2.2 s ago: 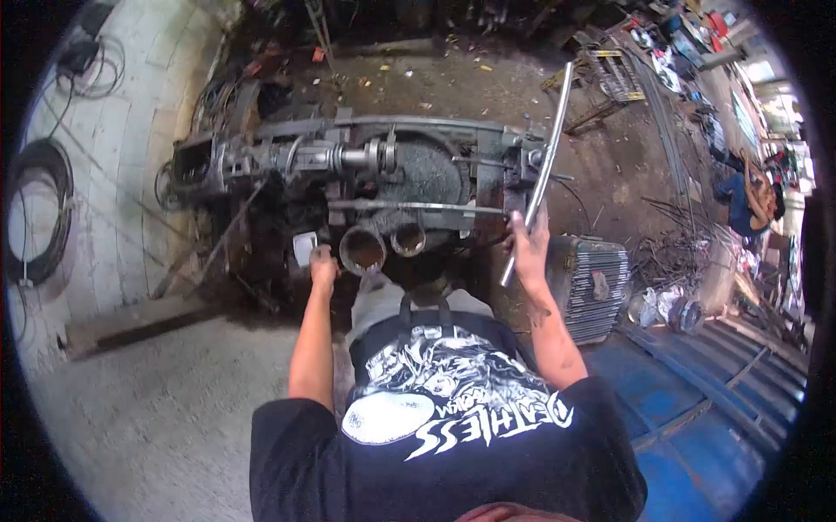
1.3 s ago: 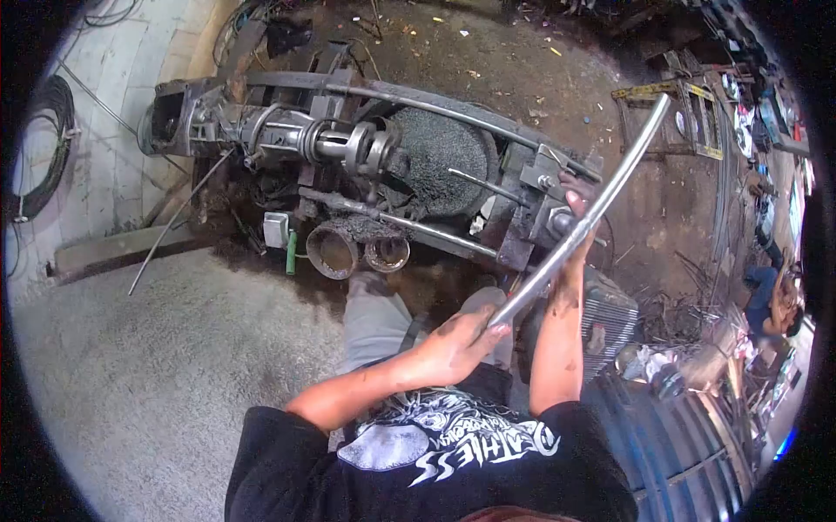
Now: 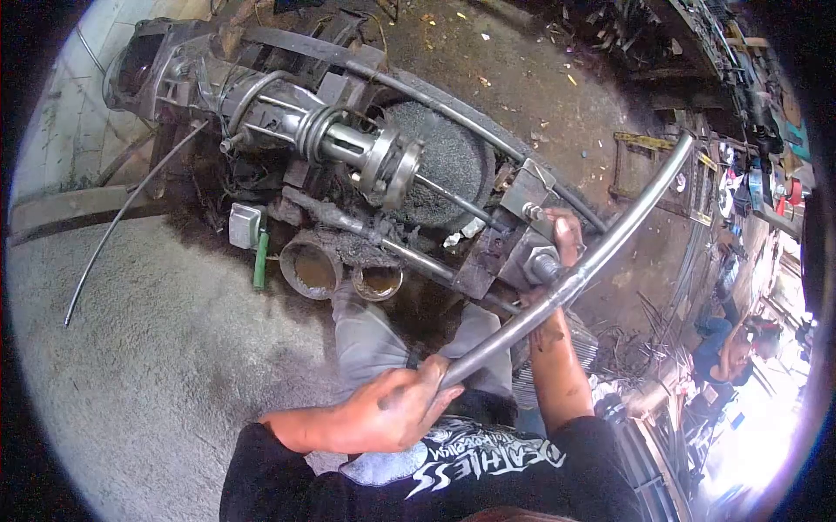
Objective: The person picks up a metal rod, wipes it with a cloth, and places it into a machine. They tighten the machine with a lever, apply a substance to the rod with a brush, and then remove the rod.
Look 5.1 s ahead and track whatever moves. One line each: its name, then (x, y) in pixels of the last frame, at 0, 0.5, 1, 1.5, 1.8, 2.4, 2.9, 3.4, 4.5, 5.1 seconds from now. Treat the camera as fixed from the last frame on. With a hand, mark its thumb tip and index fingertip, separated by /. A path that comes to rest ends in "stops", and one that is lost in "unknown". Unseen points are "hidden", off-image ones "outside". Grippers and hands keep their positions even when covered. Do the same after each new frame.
long steel vise handle bar: (575, 279) (570, 283) (569, 279) (564, 268) (568, 266) (562, 273) (520, 308) (517, 308) stops
green switch lever: (261, 260) (261, 260) (261, 260) (261, 260) (261, 260) (261, 260) (262, 259) (267, 243) stops
left hand: (446, 403)/(444, 362) (455, 406)/(444, 369) (454, 401)/(442, 372) (455, 397)/(445, 372) (457, 398)/(442, 376) (443, 409)/(439, 385) (283, 287)/(272, 274) (268, 283)/(265, 273) (263, 283)/(266, 268) (264, 277)/(267, 263)
right hand: (558, 222)/(548, 214) (555, 222)/(541, 224) (555, 223)/(542, 221) (557, 223)/(545, 219) (559, 224)/(545, 216) (591, 262)/(604, 226) (520, 287)/(532, 243) (515, 287)/(520, 260) (511, 282)/(512, 256) (510, 278)/(512, 251)

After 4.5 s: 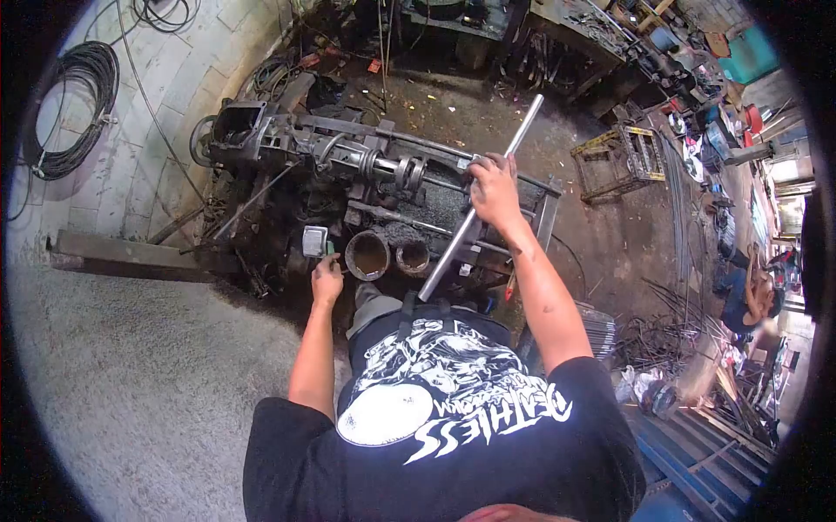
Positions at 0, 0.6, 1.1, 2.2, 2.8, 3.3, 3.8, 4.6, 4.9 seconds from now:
right hand: (476, 186)/(471, 172) (475, 185)/(470, 171) (470, 181)/(468, 174) (458, 169)/(465, 165) stops

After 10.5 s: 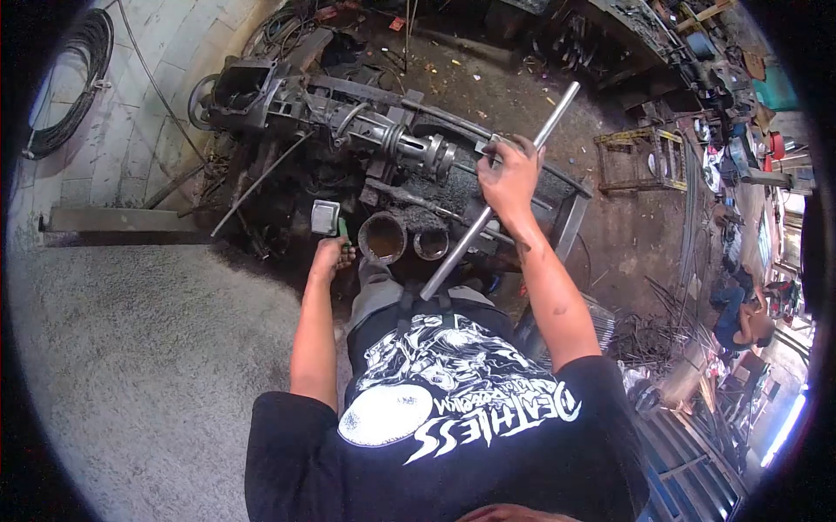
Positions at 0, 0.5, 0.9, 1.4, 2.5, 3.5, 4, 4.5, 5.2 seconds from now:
long steel vise handle bar: (503, 191) (503, 190) (506, 188) (511, 198) (532, 165) stops
green switch lever: (344, 231) (343, 230) (351, 237) (359, 243) hidden hidden hidden hidden hidden
thin metal pry rod: (255, 183) (255, 183) (255, 183) (255, 183) (227, 171) (254, 100) (238, 100) (223, 140) (235, 131)
left hand: (343, 235)/(349, 244) (345, 240)/(348, 249) (359, 252)/(351, 252) (360, 261)/(359, 258) (230, 163)/(239, 173) (200, 113)/(206, 106) (208, 119)/(217, 119) (231, 120)/(236, 130) (197, 121)/(205, 119)
right hand: (484, 161)/(488, 152) (485, 155)/(487, 149) (483, 154)/(485, 147) (484, 156)/(491, 148) (348, 141)/(359, 135) (251, 103)/(258, 94) (234, 103)/(240, 101) (225, 125)/(223, 126) (238, 128)/(244, 123)

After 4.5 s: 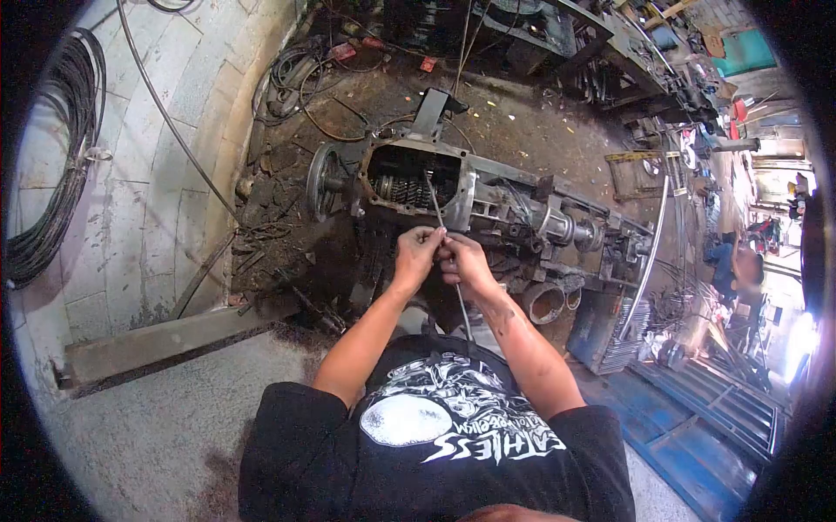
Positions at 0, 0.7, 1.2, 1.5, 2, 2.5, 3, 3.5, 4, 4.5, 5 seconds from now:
thin metal pry rod: (451, 258) (481, 250) (513, 182) (520, 165) (492, 183) (510, 181) (513, 190) (516, 194) (508, 210) (503, 205) (514, 183)
left hand: (441, 229)/(442, 239) (385, 229)/(385, 223) (304, 177)/(300, 167) (315, 155)/(312, 142) (329, 148)/(325, 134) (326, 150)/(320, 134) stops
right hand: (447, 239)/(439, 239) (480, 246)/(474, 236) (501, 195)/(501, 194) (506, 180)/(505, 181) (478, 194)/(478, 195) (497, 190)/(498, 191) (506, 200)/(505, 201) (504, 206)/(505, 208) (494, 223)/(493, 224) (492, 215)/(492, 218) (495, 188)/(496, 191)

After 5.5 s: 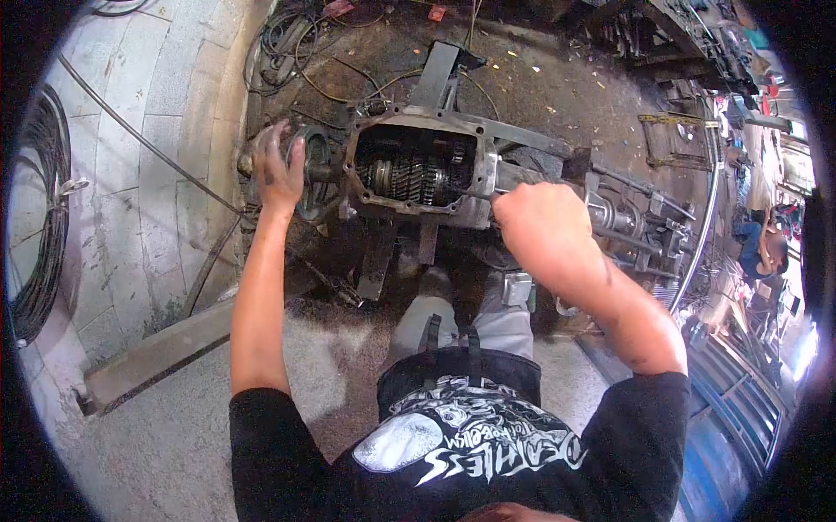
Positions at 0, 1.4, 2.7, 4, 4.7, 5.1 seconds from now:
long steel vise handle bar: (700, 240) (700, 240) (700, 240) (700, 240) (685, 263) (685, 262)
green switch lever: hidden hidden (630, 331) hidden (555, 311) (605, 333)
thin metal pry rod: (536, 206) (537, 221) (647, 304) (557, 312) stops
left hand: (299, 140)/(287, 123) (486, 217)/(487, 198) (550, 250)/(548, 245) (564, 279)/(558, 262) (519, 293)/(520, 291) (554, 294)/(548, 293)
right hand: (517, 228)/(516, 226) (575, 219)/(602, 263) (656, 322)/(664, 349) (593, 368)/(596, 364) (692, 237)/(712, 217) (693, 239)/(714, 219)

